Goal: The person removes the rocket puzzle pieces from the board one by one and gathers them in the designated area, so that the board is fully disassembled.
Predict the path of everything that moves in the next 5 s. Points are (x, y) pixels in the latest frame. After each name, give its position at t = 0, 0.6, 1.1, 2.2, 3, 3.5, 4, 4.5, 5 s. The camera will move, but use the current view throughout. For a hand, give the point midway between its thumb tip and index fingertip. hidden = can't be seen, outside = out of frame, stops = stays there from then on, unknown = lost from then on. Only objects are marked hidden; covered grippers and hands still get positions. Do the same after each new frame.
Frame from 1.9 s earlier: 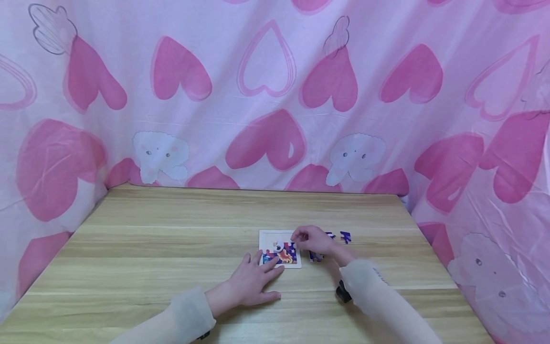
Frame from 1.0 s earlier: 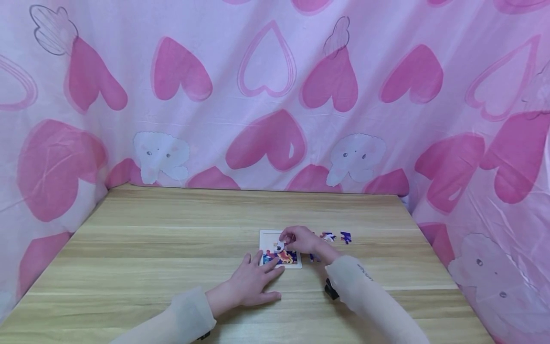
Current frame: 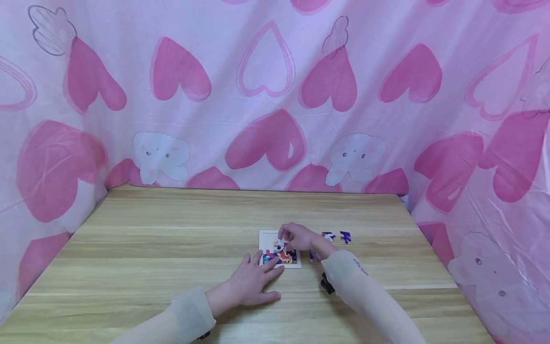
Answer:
white rocket window puzzle piece: (279, 247) (279, 246) (279, 246) (325, 255) (334, 254) stops
right hand: (283, 246) (282, 244) (283, 240) (327, 247) (338, 249) (336, 247) (315, 248) (298, 246) (291, 249)

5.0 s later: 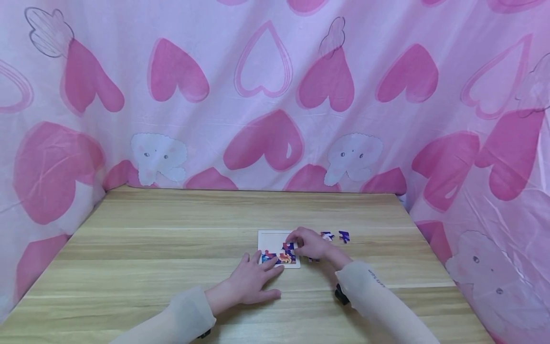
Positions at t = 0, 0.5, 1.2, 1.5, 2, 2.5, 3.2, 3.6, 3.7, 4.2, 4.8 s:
purple puzzle piece with red fin: (289, 247) (289, 248) (289, 247) (290, 245) (305, 246) (324, 251) (348, 253) stops
right hand: (290, 249) (290, 249) (290, 248) (291, 244) (308, 241) (328, 245) (351, 248) (354, 250) (354, 250) (336, 247) (299, 253)

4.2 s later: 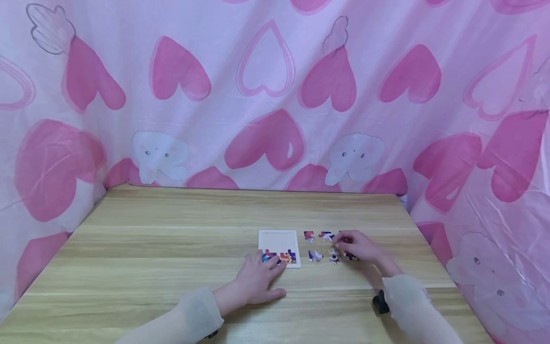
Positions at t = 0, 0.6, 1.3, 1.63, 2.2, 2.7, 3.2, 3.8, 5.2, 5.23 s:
blue planet corner puzzle piece: (266, 256) (266, 256) (266, 256) (266, 256) (266, 256) (266, 256) (267, 258) (268, 258) (314, 274) (315, 275)
right hand: (337, 247) (299, 253) (292, 256) (292, 256) (287, 251) (272, 248) (269, 251) (267, 250) (316, 265) (316, 265)

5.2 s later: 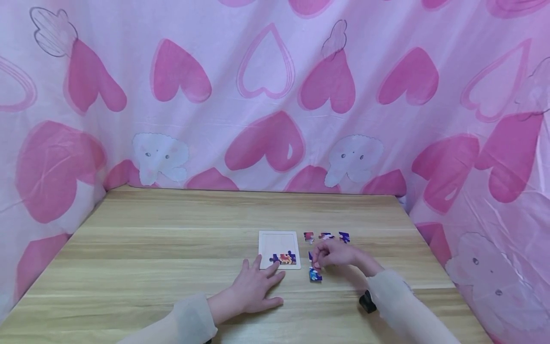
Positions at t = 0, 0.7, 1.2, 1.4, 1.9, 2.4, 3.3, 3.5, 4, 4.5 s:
right hand: (316, 266) (321, 269) (317, 265) (309, 258) (289, 257) (284, 260) stops

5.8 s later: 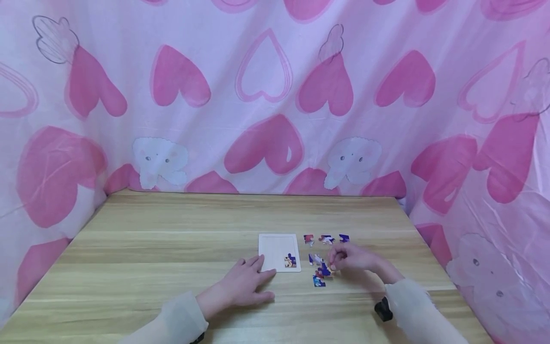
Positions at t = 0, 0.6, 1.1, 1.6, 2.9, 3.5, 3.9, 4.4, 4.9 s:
purple and orange puzzle piece: (326, 269) (338, 279) stops
orange flame corner puzzle piece: (290, 261) (290, 261) (290, 261) (290, 261) (290, 261) (291, 260) (294, 260) (310, 264) (332, 269)
right hand: (333, 268) (345, 276) (339, 269) (312, 262) (290, 262) (292, 260) (297, 258) (313, 260) (335, 264)

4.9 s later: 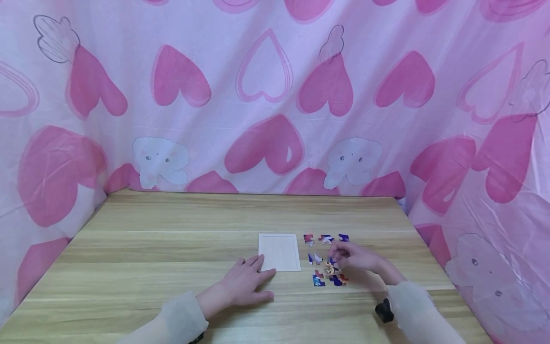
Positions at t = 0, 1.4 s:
orange flame corner puzzle piece: (332, 269) (359, 278)
right hand: (335, 264) (361, 271)

